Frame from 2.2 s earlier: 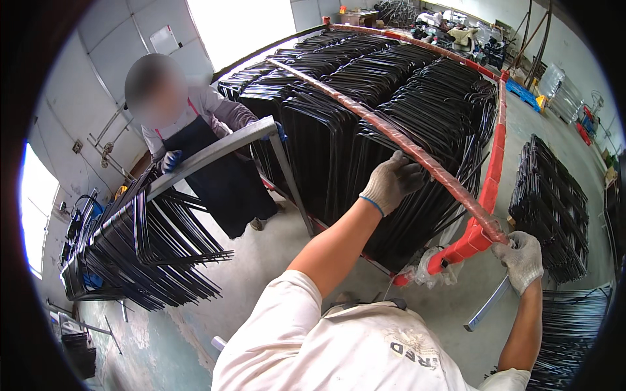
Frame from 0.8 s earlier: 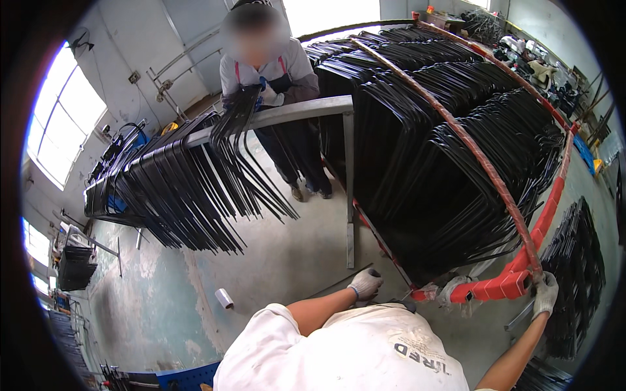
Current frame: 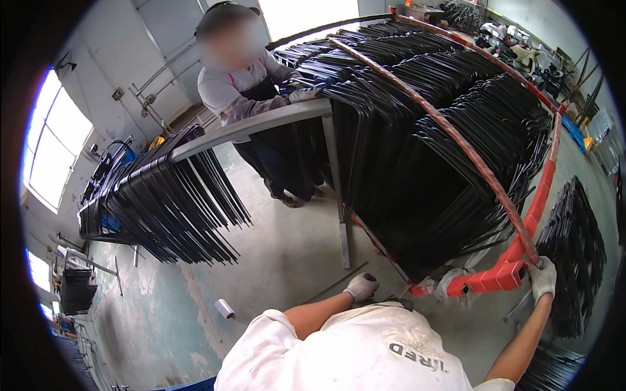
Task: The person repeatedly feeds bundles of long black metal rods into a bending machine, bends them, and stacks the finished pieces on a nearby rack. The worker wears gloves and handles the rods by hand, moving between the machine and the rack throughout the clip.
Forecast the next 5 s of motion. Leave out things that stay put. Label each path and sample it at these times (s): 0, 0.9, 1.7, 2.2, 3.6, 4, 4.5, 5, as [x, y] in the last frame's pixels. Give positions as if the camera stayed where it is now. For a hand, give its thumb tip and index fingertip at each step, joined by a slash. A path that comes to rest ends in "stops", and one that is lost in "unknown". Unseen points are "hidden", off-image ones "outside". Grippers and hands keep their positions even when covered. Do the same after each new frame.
long red wrapped bar: [448, 127] [427, 105] [431, 111] [431, 111] [433, 123] stops
left hand: [379, 284]/[377, 284] [381, 285]/[378, 285] [379, 285]/[377, 288] [378, 287]/[376, 287] [329, 312]/[326, 310] [284, 305]/[284, 303] [283, 343]/[282, 341] [314, 373]/[311, 373]
right hand: [528, 265]/[532, 265] [532, 261]/[535, 262] [528, 261]/[533, 262] [530, 262]/[535, 264] [364, 276]/[367, 247] [322, 132]/[329, 96] [302, 238]/[300, 218] [388, 311]/[390, 301]

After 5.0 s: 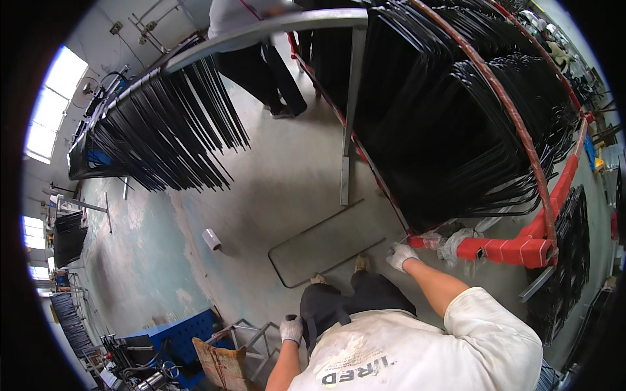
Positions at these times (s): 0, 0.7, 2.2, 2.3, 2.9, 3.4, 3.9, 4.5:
U-shaped black metal rod: [311, 228] [311, 228] [289, 242] [291, 230] [360, 259] [415, 184] [442, 132] [472, 153]
left hand: [300, 317]/[297, 317] [317, 328]/[311, 326] [310, 313]/[303, 310] [301, 303]/[300, 301] [223, 204]/[236, 176] [420, 183]/[433, 154] [449, 66]/[466, 76] [465, 106]/[465, 107]
right hand: [388, 258]/[390, 247] [351, 274]/[351, 270] [304, 277]/[308, 274] [307, 269]/[314, 265] [362, 276]/[366, 272] [403, 220]/[405, 218] [436, 199]/[433, 201] [449, 198]/[447, 204]

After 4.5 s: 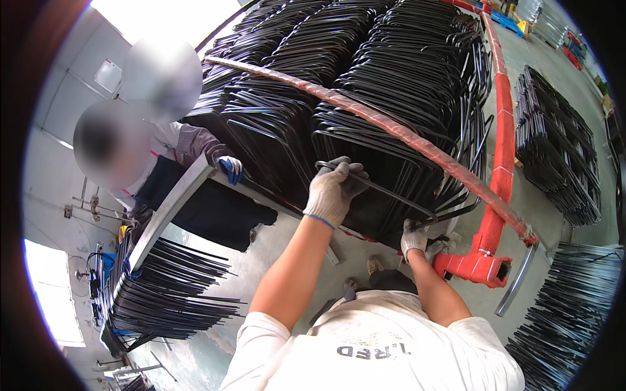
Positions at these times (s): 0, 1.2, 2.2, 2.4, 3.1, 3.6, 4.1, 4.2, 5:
gray metal rack stand: [166, 210] [166, 210] [166, 210] [166, 210] [161, 221] [171, 225] [176, 223] [174, 226] [176, 230]
left hand: [345, 163]/[348, 159] [308, 331]/[307, 331] [294, 339]/[294, 336] [294, 335]/[294, 333] [294, 347]/[296, 345] [204, 317]/[209, 310] [189, 261]/[206, 251] [206, 268]/[219, 262] [197, 212]/[217, 203]
right hand: [408, 219]/[411, 222] [251, 232]/[239, 198] [254, 191]/[261, 155] [239, 186]/[241, 149] [244, 174]/[241, 162] [255, 192]/[252, 178] [251, 194]/[249, 178] [248, 198]/[247, 182] [262, 216]/[261, 202]

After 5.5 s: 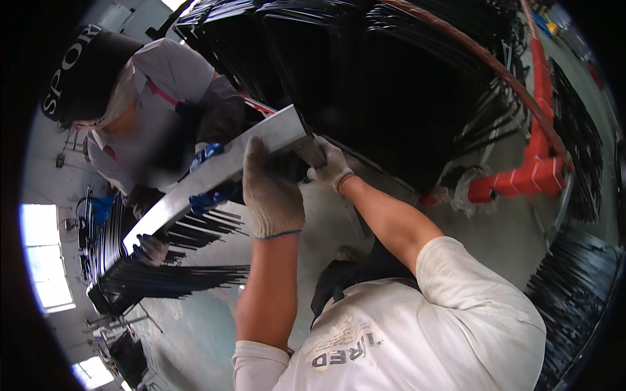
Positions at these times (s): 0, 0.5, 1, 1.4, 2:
gray metal rack stand: [201, 181] [248, 228] [231, 240] [235, 270] [235, 270]
long red wrapped bar: [494, 66] [494, 66] [455, 39] [460, 32] [488, 43]
left hand: [250, 142]/[269, 130] [263, 222]/[281, 199] [276, 217]/[285, 203] [368, 266]/[368, 264] [404, 274]/[399, 271]
right hand: [308, 166]/[310, 148] [354, 213]/[353, 188] [561, 148]/[561, 147] [576, 149]/[564, 147] [591, 167]/[584, 173]

